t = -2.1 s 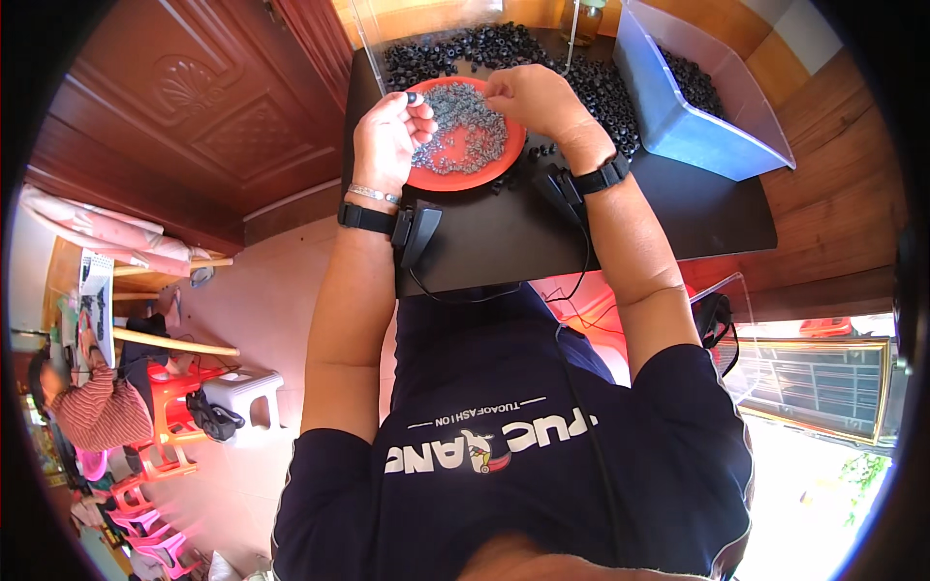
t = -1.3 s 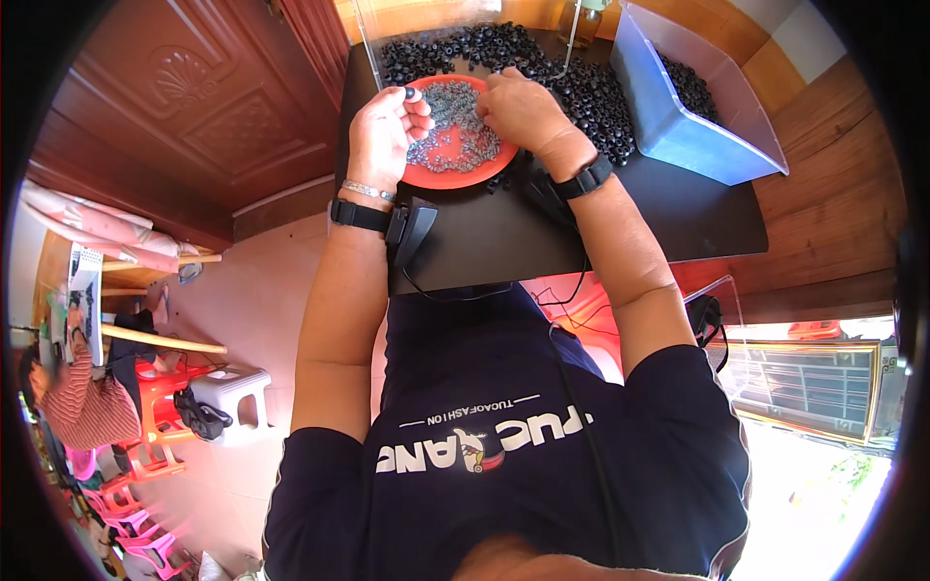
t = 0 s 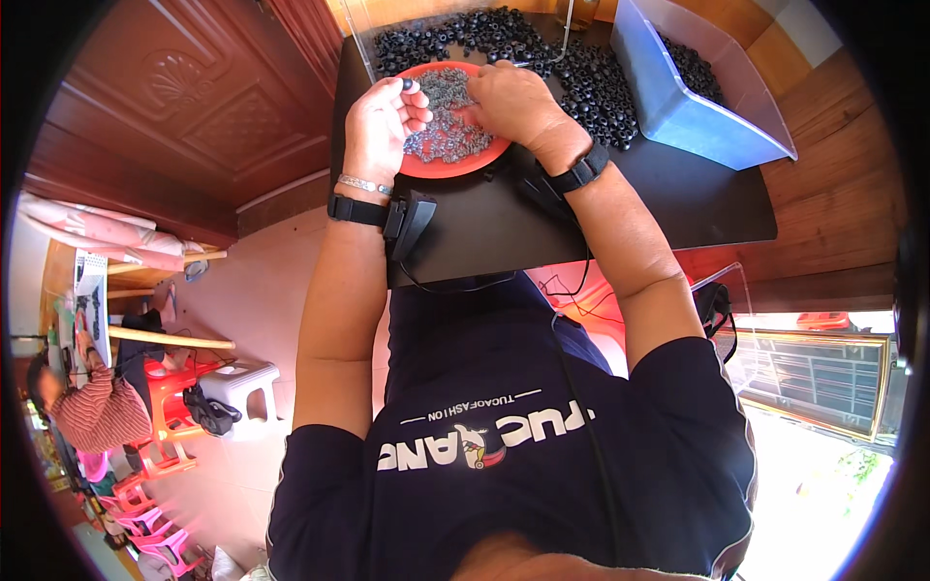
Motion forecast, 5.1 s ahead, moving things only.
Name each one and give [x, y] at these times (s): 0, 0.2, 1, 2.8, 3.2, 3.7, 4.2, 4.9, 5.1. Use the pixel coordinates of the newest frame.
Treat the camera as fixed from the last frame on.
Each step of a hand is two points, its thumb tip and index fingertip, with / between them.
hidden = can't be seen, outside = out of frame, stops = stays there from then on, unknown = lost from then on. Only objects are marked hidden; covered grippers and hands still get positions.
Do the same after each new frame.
black plastic cap with metal insert: [408, 84] [409, 84] [426, 87] [438, 87] [436, 85] [437, 86] stops
left hand: [392, 81]/[411, 89] [393, 80]/[412, 89] [412, 85]/[427, 91] [424, 80]/[440, 88] [424, 81]/[437, 89] [424, 81]/[437, 88] [423, 81]/[437, 89] [425, 85]/[436, 93] [428, 86]/[438, 96]
right hand: [474, 110]/[480, 100] [472, 118]/[484, 104] [445, 87]/[440, 85] [591, 113]/[594, 102] [552, 164]/[559, 149] [562, 126]/[564, 116] [525, 141]/[530, 129] [469, 79]/[457, 74] [456, 88]/[444, 89]

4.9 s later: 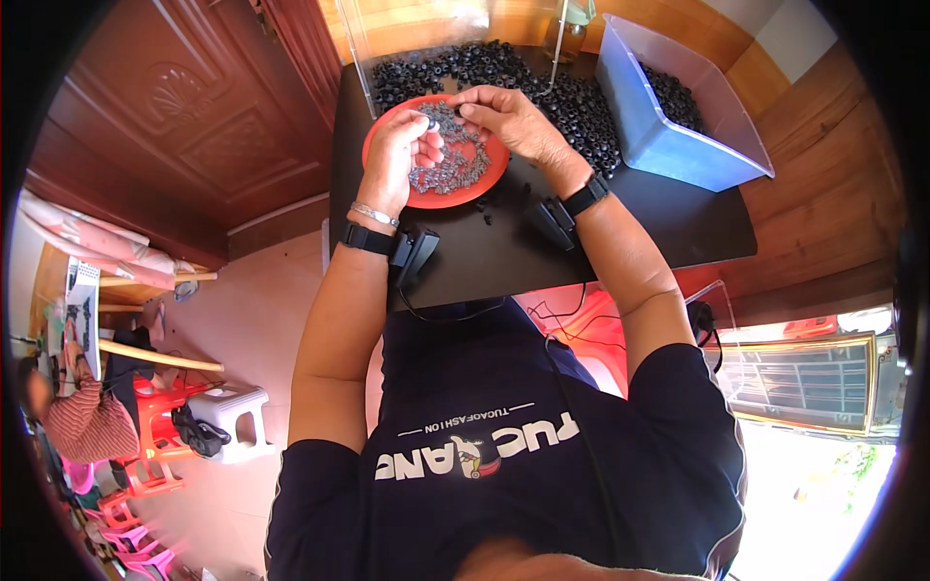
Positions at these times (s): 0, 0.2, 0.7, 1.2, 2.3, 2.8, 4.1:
small black plastic part: [456, 109] [444, 122] [442, 127] [440, 131] [449, 122] stops
left hand: [421, 118]/[430, 126] [423, 119]/[432, 128] [428, 122]/[439, 132] [421, 122]/[435, 129] [430, 122]/[441, 133] [433, 123]/[442, 135] [439, 124]/[446, 139]
right hand: [462, 112]/[450, 107] [450, 122]/[438, 121] [449, 127]/[438, 120] [441, 143]/[439, 126] [455, 131]/[450, 118] [454, 134]/[448, 120] [453, 137]/[446, 125]

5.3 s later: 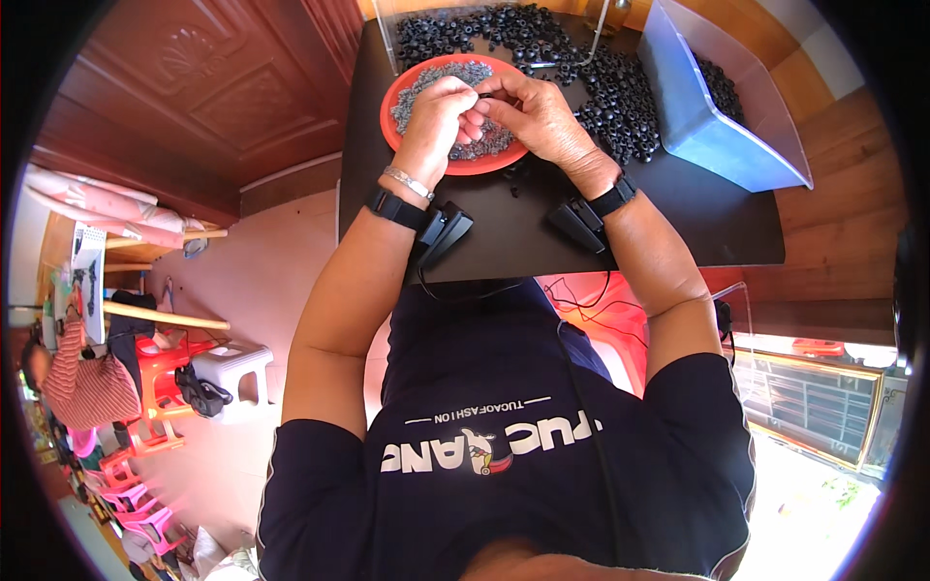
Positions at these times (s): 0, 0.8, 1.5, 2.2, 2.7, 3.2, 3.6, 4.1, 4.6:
black plastic cap with metal insert: [480, 97] [451, 152] [451, 152] [451, 152] [451, 152] [446, 150] [445, 148] [472, 78] [480, 74]
small black plastic part: [485, 96] [485, 94] [478, 106] [470, 121] hidden hidden hidden [471, 119] [471, 119]
left hand: [470, 91]/[478, 102] [410, 67]/[422, 75] [415, 127]/[418, 128] [426, 219]/[436, 223] [431, 223]/[439, 225] [430, 222]/[438, 225] [428, 224]/[436, 226] [427, 96]/[445, 106] [461, 70]/[482, 86]
right hand: [482, 107]/[480, 95] [480, 110]/[480, 92] [477, 120]/[474, 102] [489, 121]/[474, 112] [466, 141]/[453, 141] [462, 142]/[455, 142] [459, 145]/[455, 138] [484, 90]/[477, 83] [487, 85]/[480, 70]

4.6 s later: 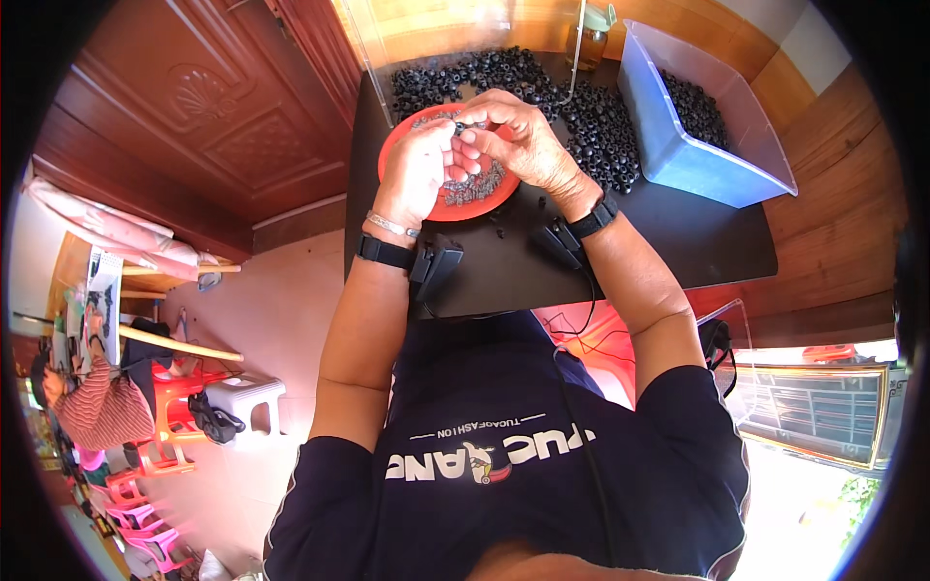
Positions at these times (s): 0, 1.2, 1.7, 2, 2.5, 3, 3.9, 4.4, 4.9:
black plastic cap with metal insert: [461, 128] [427, 125] [429, 127] [427, 125] [431, 128] [434, 128] [471, 143] [470, 142] [460, 139]
left hand: [446, 124]/[465, 137] [413, 122]/[435, 129] [413, 125]/[436, 130] [413, 122]/[433, 129] [417, 122]/[438, 132] [419, 121]/[440, 132] [459, 141]/[479, 150] [456, 139]/[474, 150] [447, 135]/[465, 148]
right hand: [469, 136]/[462, 122] [474, 165]/[472, 156] [473, 170]/[473, 164] [495, 138]/[495, 132] [559, 120]/[561, 120] [537, 140]/[533, 134] [483, 136]/[468, 125] [485, 140]/[471, 129] [532, 105]/[531, 105]

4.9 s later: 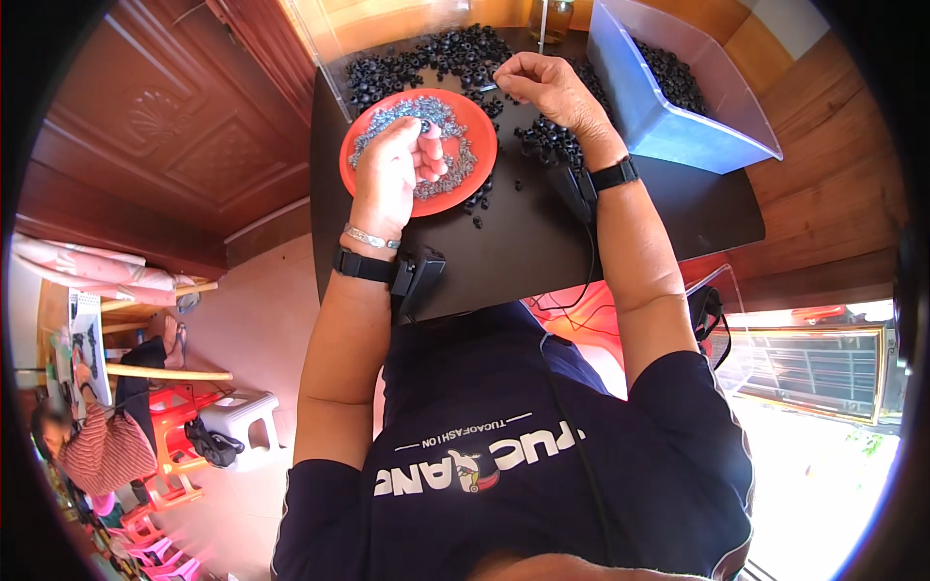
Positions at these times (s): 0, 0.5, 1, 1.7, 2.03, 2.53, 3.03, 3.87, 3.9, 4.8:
black plastic cap with metal insert: [426, 126] [426, 126] [430, 127] [436, 128] [435, 127] [435, 125] [439, 129] stops
small black plastic part: hidden hidden [508, 113] [458, 115] [447, 125] [450, 121] [445, 120] [450, 119] [449, 119] [443, 124]
right hand: [501, 84]/[500, 84] [518, 106]/[514, 103] [513, 110]/[507, 111] [468, 119]/[453, 109] [453, 135]/[442, 126] [458, 129]/[444, 119] [454, 121]/[445, 116] [459, 116]/[447, 114] [459, 116]/[447, 113] [454, 127]/[444, 121]

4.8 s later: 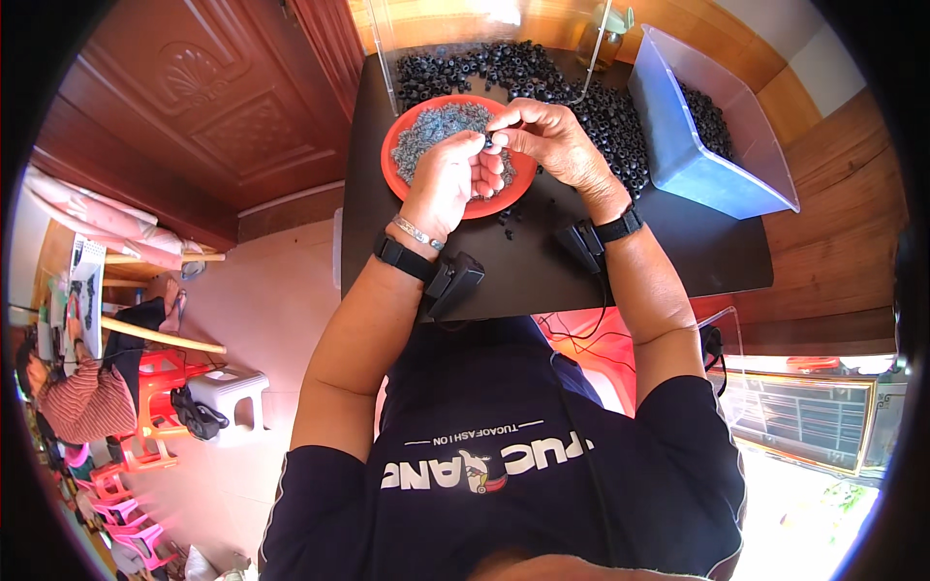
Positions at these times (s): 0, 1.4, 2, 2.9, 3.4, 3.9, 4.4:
left hand: [474, 134]/[494, 149] [464, 134]/[479, 136] stops
right hand: [500, 138]/[491, 131] [483, 152]/[476, 125] stops

